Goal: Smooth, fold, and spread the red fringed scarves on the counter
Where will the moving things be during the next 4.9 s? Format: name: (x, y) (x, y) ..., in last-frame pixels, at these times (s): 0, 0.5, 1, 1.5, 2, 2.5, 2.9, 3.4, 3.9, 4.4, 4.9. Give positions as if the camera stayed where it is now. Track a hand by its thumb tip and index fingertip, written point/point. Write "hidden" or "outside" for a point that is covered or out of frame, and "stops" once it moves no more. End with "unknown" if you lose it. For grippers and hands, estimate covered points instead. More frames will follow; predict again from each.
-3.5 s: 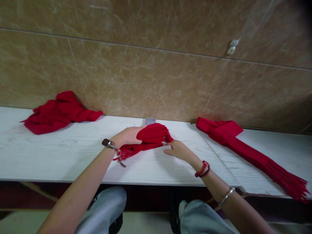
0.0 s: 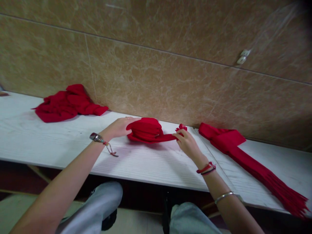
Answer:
red fringed scarf: (147, 131) (146, 141) (141, 140) (134, 138) stops
left hand: (130, 131)/(141, 119) (126, 144)/(136, 130) (119, 141)/(129, 129) (164, 154)/(166, 145) stops
right hand: (177, 140)/(171, 139) (165, 156)/(161, 146) (182, 149)/(180, 141) (175, 147)/(172, 148) (183, 148)/(181, 149) (195, 155)/(193, 158) (175, 158)/(172, 160) (195, 159)/(194, 162) (176, 156)/(173, 160) (194, 158)/(191, 164) (177, 150)/(174, 152)

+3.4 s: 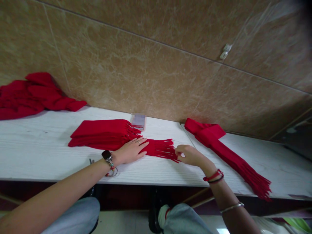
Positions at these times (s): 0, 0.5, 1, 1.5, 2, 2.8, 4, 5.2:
right hand: (179, 155)/(178, 159) (160, 154)/(156, 158) (177, 155)/(175, 160) (161, 147)/(158, 149) (175, 145)/(171, 147) (177, 153)/(175, 156) (159, 146)/(156, 146) (170, 153)/(166, 147)

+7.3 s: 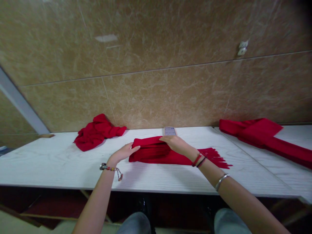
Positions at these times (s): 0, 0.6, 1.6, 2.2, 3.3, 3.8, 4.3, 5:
left hand: (141, 146)/(142, 145) (145, 151)/(142, 137) (144, 148)/(146, 140) (146, 144)/(149, 141) (138, 151)/(144, 142) (142, 149)/(149, 145) (134, 144)/(131, 142) (139, 143)/(135, 135)
right hand: (167, 143)/(158, 141) (176, 138)/(166, 136) (168, 147)/(161, 144) (165, 150)/(161, 144) (167, 149)/(161, 144) (172, 145)/(165, 144) (170, 147)/(161, 144) (173, 150)/(164, 144)

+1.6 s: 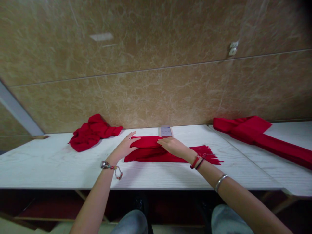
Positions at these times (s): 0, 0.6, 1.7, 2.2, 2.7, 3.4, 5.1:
red fringed scarf: (152, 151) (152, 150) (151, 150) (152, 150) (152, 150) (154, 150) (139, 157)
left hand: (139, 147)/(141, 139) (141, 143)/(145, 140) (133, 150)/(139, 142) (138, 149)/(144, 144) (129, 143)/(127, 142) (134, 142)/(131, 134) (84, 154)/(79, 141)
right hand: (162, 146)/(156, 143) (159, 149)/(156, 143) (161, 147)/(156, 143) (166, 144)/(160, 143) (165, 146)/(156, 143) (167, 149)/(159, 143) (168, 150)/(160, 149)

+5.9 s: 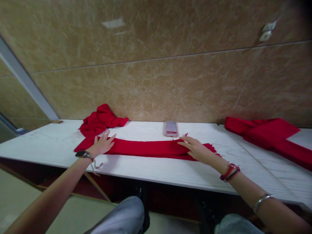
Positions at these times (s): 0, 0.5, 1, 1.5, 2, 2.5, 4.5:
red fringed scarf: (144, 149) (138, 146) (136, 145) (138, 145) (141, 146) (142, 146) (142, 150)
left hand: (116, 142)/(117, 135) (157, 152)/(160, 145) (162, 153)/(169, 147) (160, 144)/(174, 143) (164, 154)/(176, 151) (166, 153)/(177, 151) unknown
right hand: (189, 148)/(178, 144) (186, 149)/(182, 149) (189, 146)/(183, 145) (194, 144)/(185, 143) (205, 149)/(190, 145) (217, 142)/(208, 142) (170, 153)/(155, 150)

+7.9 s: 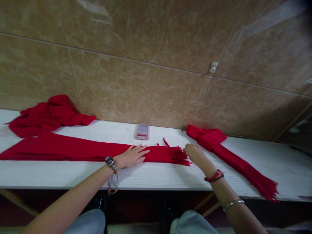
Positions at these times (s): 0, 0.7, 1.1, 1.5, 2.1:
right hand: (188, 151)/(183, 152) (160, 146)/(157, 146) (165, 150)/(164, 148) (164, 152)/(162, 148) (164, 153)/(160, 149)

